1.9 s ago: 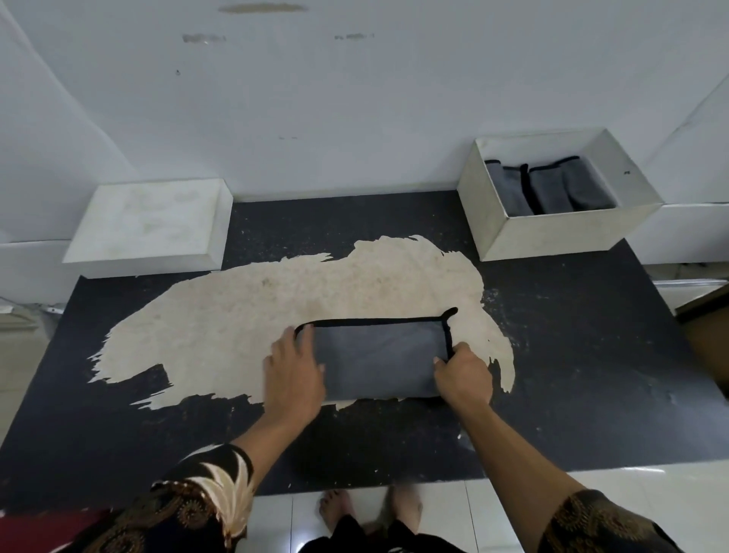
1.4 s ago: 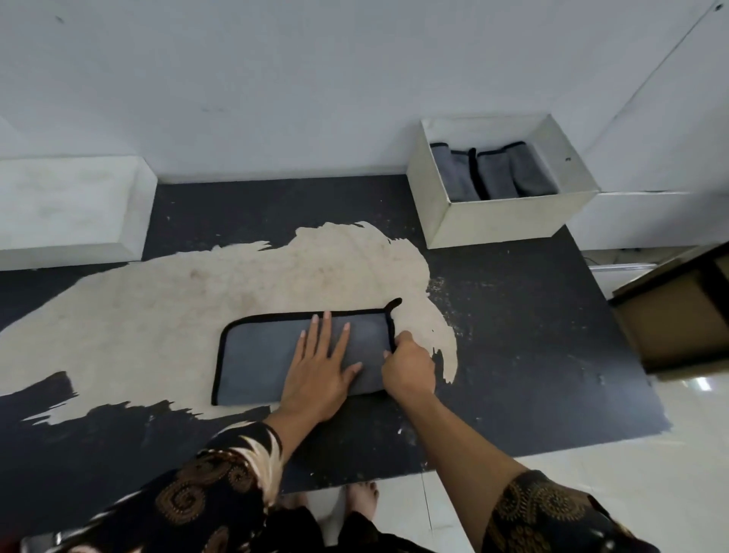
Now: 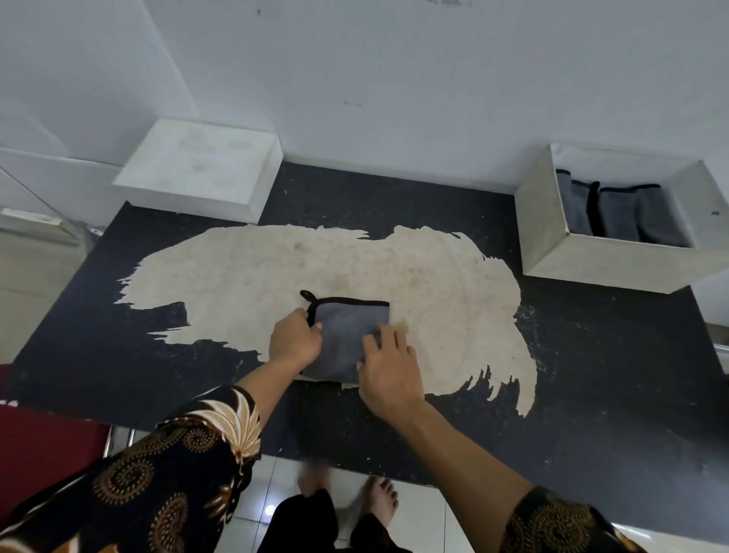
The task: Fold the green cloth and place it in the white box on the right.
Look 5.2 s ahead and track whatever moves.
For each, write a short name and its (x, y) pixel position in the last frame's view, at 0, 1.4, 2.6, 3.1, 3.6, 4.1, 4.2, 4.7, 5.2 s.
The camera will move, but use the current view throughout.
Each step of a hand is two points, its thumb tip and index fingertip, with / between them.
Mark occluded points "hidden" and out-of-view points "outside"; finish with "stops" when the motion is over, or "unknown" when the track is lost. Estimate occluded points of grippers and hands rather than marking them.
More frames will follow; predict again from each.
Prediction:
gray cloth with black trim: (346, 339) (353, 344) (329, 339) (314, 334) (309, 332) (309, 327) (306, 328) (306, 327) (341, 329)
left hand: (316, 321)/(311, 326) (361, 329)/(357, 313) (338, 303)/(330, 307) (312, 299)/(315, 305) (307, 303)/(302, 313) (301, 326)/(302, 302) (303, 337)/(304, 305) (290, 366)/(303, 322) (336, 315)/(335, 293)
right hand: (360, 363)/(367, 339) (376, 360)/(392, 359) (344, 380)/(348, 355) (319, 378)/(313, 360) (304, 387)/(300, 356) (308, 355)/(308, 332) (313, 352)/(314, 325) (313, 335)/(335, 306) (337, 317)/(348, 311)

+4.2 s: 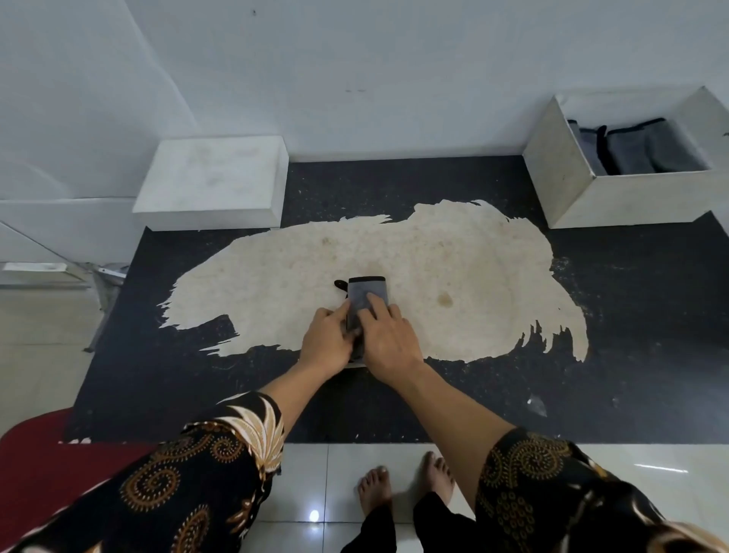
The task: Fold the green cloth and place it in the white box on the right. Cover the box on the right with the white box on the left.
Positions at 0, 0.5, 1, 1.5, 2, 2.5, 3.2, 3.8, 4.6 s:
gray cloth with black trim: (362, 312) (363, 311) (403, 299) (606, 235) (704, 151) (624, 148) (617, 146) (654, 128) (636, 143)
left hand: (353, 325)/(347, 295) (346, 355)/(349, 311) (391, 294)/(381, 275) (614, 222)/(606, 220) (718, 148)/(704, 135) (633, 153)/(614, 146) (636, 163)/(626, 162) (617, 165)/(603, 143) (400, 240)/(369, 202)
right hand: (367, 337)/(361, 311) (363, 321)/(377, 290) (390, 296)/(398, 289) (654, 183)/(650, 190) (723, 135)/(722, 127) (644, 135)/(645, 116) (626, 176)/(628, 135) (644, 151)/(651, 138) (493, 227)/(506, 183)

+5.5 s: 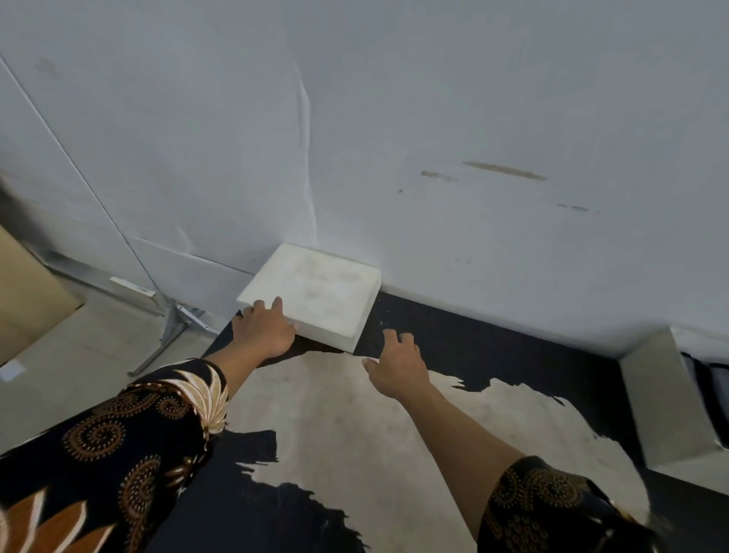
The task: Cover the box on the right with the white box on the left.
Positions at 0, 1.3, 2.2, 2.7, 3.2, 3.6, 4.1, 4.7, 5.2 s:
white box lid: (312, 292) (320, 313) (342, 300) (457, 285) (670, 313) outside (721, 376) (697, 378) (694, 378)
left hand: (296, 322)/(277, 299) (271, 312)/(252, 298) (287, 280)/(263, 288) (435, 279)/(400, 257) (693, 292)/(650, 266) outside/(718, 312) outside/(712, 344) outside/(720, 365) outside/(721, 367)
right hand: (364, 357)/(387, 331) (343, 327)/(371, 318) (399, 312)/(417, 312) (621, 324)/(608, 323) outside outside outside outside outside

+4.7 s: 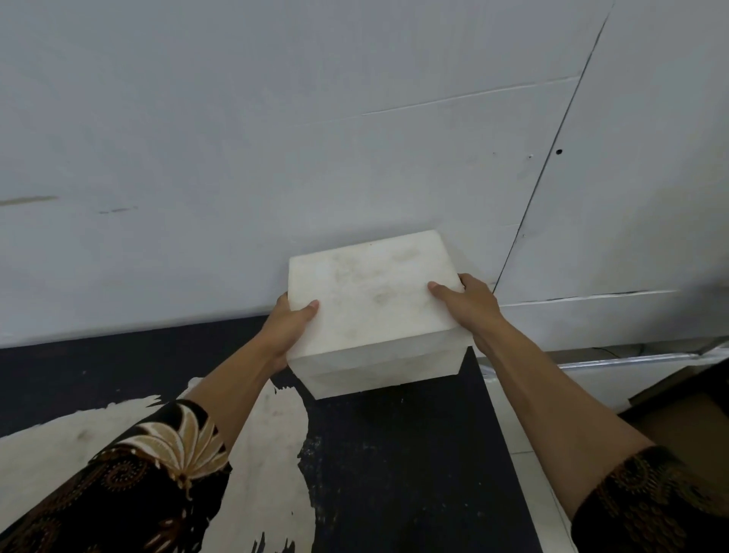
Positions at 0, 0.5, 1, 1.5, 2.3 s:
left hand: (317, 301)/(310, 294) (315, 298)/(313, 295) (316, 303)/(301, 295) (321, 317)/(294, 299) (325, 321)/(295, 297)
right hand: (432, 280)/(445, 280) (428, 271)/(440, 283) (430, 276)/(444, 276) (434, 297)/(443, 270) (432, 302)/(439, 282)

